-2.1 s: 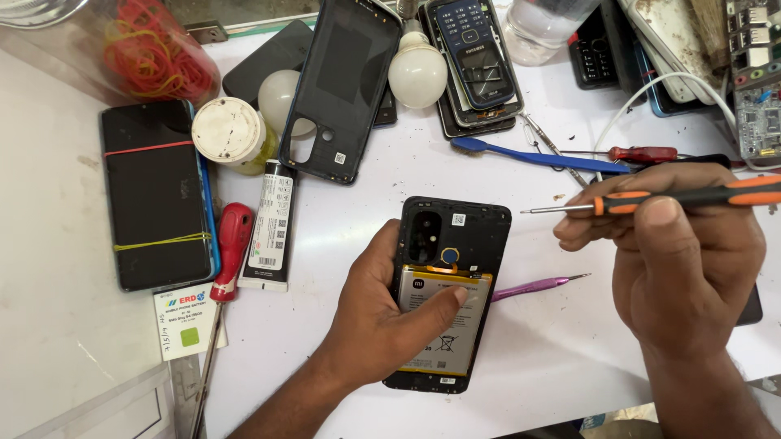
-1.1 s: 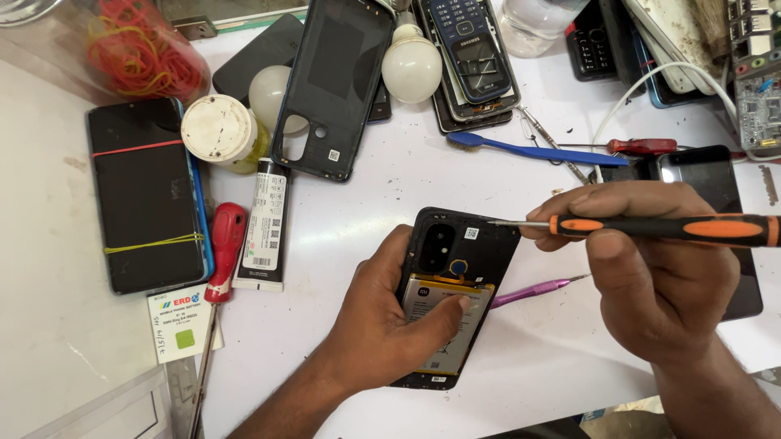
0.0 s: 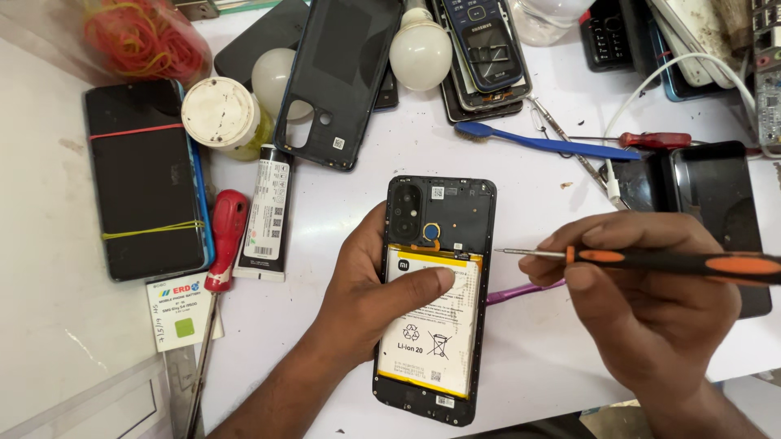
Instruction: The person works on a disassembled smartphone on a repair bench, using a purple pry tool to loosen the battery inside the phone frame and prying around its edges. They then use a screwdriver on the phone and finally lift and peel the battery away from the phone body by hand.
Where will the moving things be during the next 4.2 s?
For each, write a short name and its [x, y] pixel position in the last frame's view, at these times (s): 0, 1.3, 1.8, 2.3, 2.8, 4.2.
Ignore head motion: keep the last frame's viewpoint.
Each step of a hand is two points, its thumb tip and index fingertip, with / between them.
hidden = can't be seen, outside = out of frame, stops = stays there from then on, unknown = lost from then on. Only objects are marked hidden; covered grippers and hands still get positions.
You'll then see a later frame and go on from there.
opened black smartphone: [434, 299] [435, 287] [439, 295] [435, 284] [435, 285] [460, 320]
orange and black screwdriver: [659, 261] [584, 312] [540, 312] [565, 322] [581, 314] [598, 236]
black motherboard cover with camera window: [441, 211] [433, 201] [437, 206] [429, 200] [432, 201] [500, 260]
white phone battery with yellow edges: [430, 322] [435, 307] [438, 312] [437, 302] [435, 306] [450, 344]
left hand: [445, 279]/[441, 218] [448, 255]/[433, 214] [448, 261]/[440, 218] [447, 252]/[431, 216] [449, 258]/[433, 214] [490, 325]/[487, 280]
right hand: [581, 262]/[597, 235] [511, 276]/[528, 262] [494, 276]/[510, 270] [504, 283]/[529, 270] [516, 282]/[537, 259] [536, 238]/[525, 209]

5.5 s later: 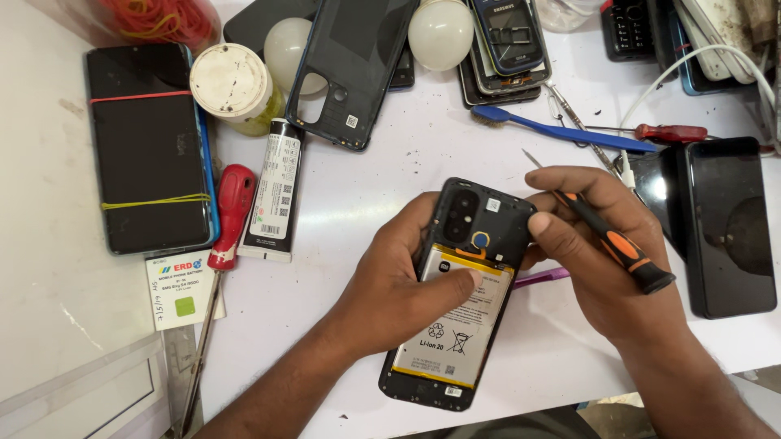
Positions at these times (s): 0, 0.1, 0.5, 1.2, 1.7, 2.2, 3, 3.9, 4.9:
opened black smartphone: [459, 295] [457, 293] [448, 290] [447, 283] [443, 280] [439, 273] [428, 274] [432, 274] [432, 266]
orange and black screwdriver: [599, 224] [608, 223] [665, 252] [616, 315] [620, 315] [605, 304] [549, 311] [580, 317] [562, 308]
black motherboard cover with camera window: [484, 219] [479, 215] [461, 200] [454, 193] [451, 192] [447, 194] [432, 189] stops
white phone battery with yellow edges: [453, 317] [450, 314] [445, 306] [444, 300] [440, 298] [438, 292] [427, 289] stops
left hand: [474, 279]/[477, 216] [470, 272]/[468, 210] [456, 257]/[455, 199] [452, 245]/[449, 194] [448, 247]/[447, 198] [460, 255]/[442, 205] [445, 244]/[430, 199] stops
right hand: [540, 221]/[535, 182] [556, 208]/[552, 169] [630, 225]/[593, 198] [554, 274]/[572, 257] [556, 270]/[571, 257] [540, 272]/[546, 257] [504, 283]/[513, 267] [528, 286]/[536, 265] [512, 280]/[515, 264]

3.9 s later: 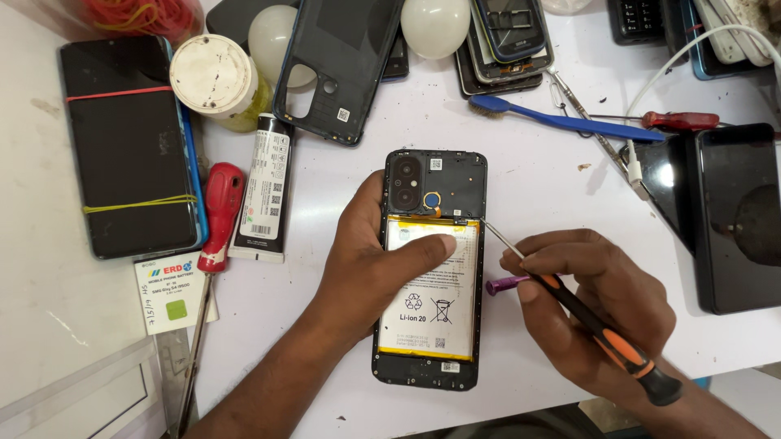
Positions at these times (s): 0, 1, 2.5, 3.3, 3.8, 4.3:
opened black smartphone: [431, 270] [431, 260] [445, 266] [449, 267] [452, 272] [452, 273]
orange and black screwdriver: [582, 312] [564, 302] [643, 243] [569, 204] [575, 193] [567, 205]
black motherboard cover with camera window: [436, 183] [434, 181] [458, 195] [466, 203] stops
white phone battery with yellow edges: [428, 288] [430, 282] [441, 291] [447, 292] [449, 295] [447, 299]
left hand: [449, 242]/[431, 192] [449, 240]/[431, 193] [470, 255]/[449, 198] [454, 263]/[448, 203] stops
right hand: [529, 280]/[537, 259] [513, 274]/[515, 258] [592, 247]/[577, 227] [536, 226]/[522, 222] [527, 224]/[526, 228] [508, 262]/[525, 186]

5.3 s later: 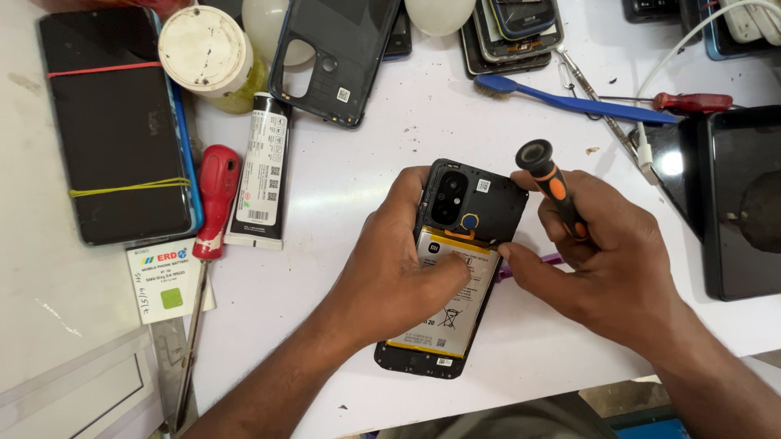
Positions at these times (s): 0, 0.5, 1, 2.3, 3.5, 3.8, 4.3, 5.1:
opened black smartphone: [451, 270] [450, 273] [451, 271] [454, 271] [448, 272] [449, 271] [448, 272] [440, 254]
orange and black screwdriver: [560, 199] [583, 189] [594, 181] [593, 174] [594, 166] [600, 158] [642, 128] [679, 28]
black motherboard cover with camera window: [476, 202] [486, 212] [485, 217] [493, 205] [489, 205] [492, 201] [520, 177] [559, 53]
white phone battery with yellow edges: [444, 294] [444, 295] [445, 294] [447, 292] [440, 299] [441, 298] [440, 297] [435, 278]
left hand: [454, 258]/[455, 188] [455, 261]/[461, 193] [457, 263]/[460, 190] [463, 257]/[460, 171] [470, 226]/[467, 213] [469, 227]/[468, 212] [456, 213]/[459, 224] [407, 174]/[435, 200]
right hand: [511, 255]/[518, 178] [525, 224]/[534, 195] [533, 214]/[534, 209] [546, 199]/[542, 198] [537, 191]/[532, 189] [541, 186]/[535, 184] [572, 165]/[563, 158] [610, 49]/[616, 44]

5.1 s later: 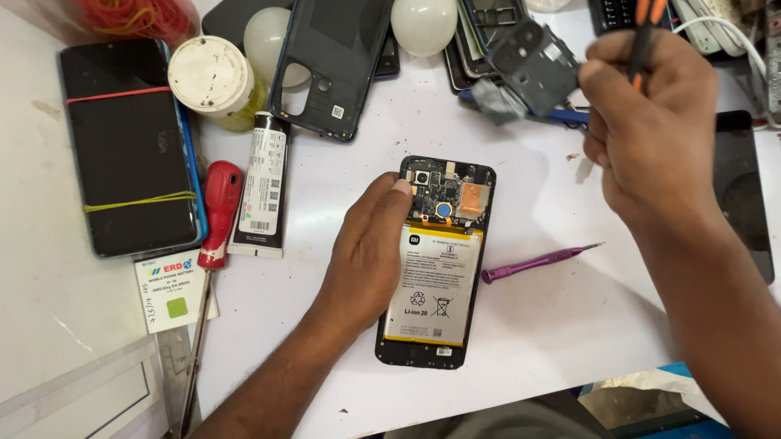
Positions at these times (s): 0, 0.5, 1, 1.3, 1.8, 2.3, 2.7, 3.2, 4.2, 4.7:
opened black smartphone: [436, 262] [432, 248] [441, 237] [442, 230] [445, 183] [452, 187] [439, 213] [441, 223] [440, 228] [442, 229]
orange and black screwdriver: [642, 43] [582, 11] [522, 91] [517, 142] [519, 148] stops
black motherboard cover with camera window: [537, 68] [500, 25] [501, 37] stops
white phone battery with yellow edges: [432, 285] [434, 266] [448, 259] [450, 251] [465, 196] [470, 193] [462, 214] [456, 223] [454, 229] [459, 229]
metal spudger: [551, 84] [551, 84] [551, 84] [551, 84] [551, 84] [551, 84] [551, 84] [551, 84] [580, 127] [581, 122]
left hand: [401, 185]/[429, 210] [392, 178]/[420, 196] [390, 178]/[416, 200] [382, 174]/[408, 185] [370, 173]/[376, 156] [389, 195]/[356, 131] [422, 269]/[418, 160] [419, 274]/[411, 154] stops
right hand: [586, 64]/[591, 59] [543, 27]/[545, 29] [525, 112]/[524, 90] [519, 157]/[516, 128] [511, 166]/[520, 124] [475, 254]/[491, 138] [478, 279]/[465, 168] [557, 234]/[553, 200] [567, 100]/[582, 88] [581, 104]/[591, 97]

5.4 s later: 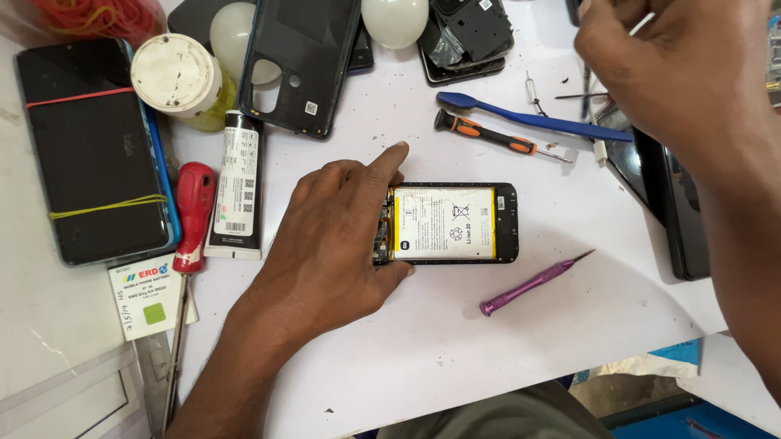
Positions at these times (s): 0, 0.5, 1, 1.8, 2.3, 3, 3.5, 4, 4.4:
opened black smartphone: [427, 223] [427, 220] [424, 216] [427, 215] [428, 215] [431, 214] [433, 217] [465, 228] [465, 228]
white phone battery with yellow edges: [444, 223] [440, 218] [435, 215] [437, 216] [437, 215] [442, 212] [446, 212] [426, 184] [430, 187]
metal spudger: [586, 83] [634, 125] [639, 163] [628, 156] [630, 177] [617, 159] [627, 138] [544, 45] [554, 52]
left hand: [403, 275]/[396, 149] [406, 274]/[390, 144] [405, 274]/[382, 143] [407, 278]/[384, 147] [408, 275]/[386, 145] [420, 274]/[398, 147] [438, 262]/[414, 146] [418, 237]/[373, 119] [424, 237]/[381, 117]
right hand: [598, 14]/[598, 37] [612, 127]/[626, 120] [592, 174]/[626, 165] [632, 153]/[629, 147] [614, 173]/[627, 165] [627, 157]/[616, 159] [670, 121]/[657, 119] [580, 23]/[560, 39] [619, 29]/[591, 43]

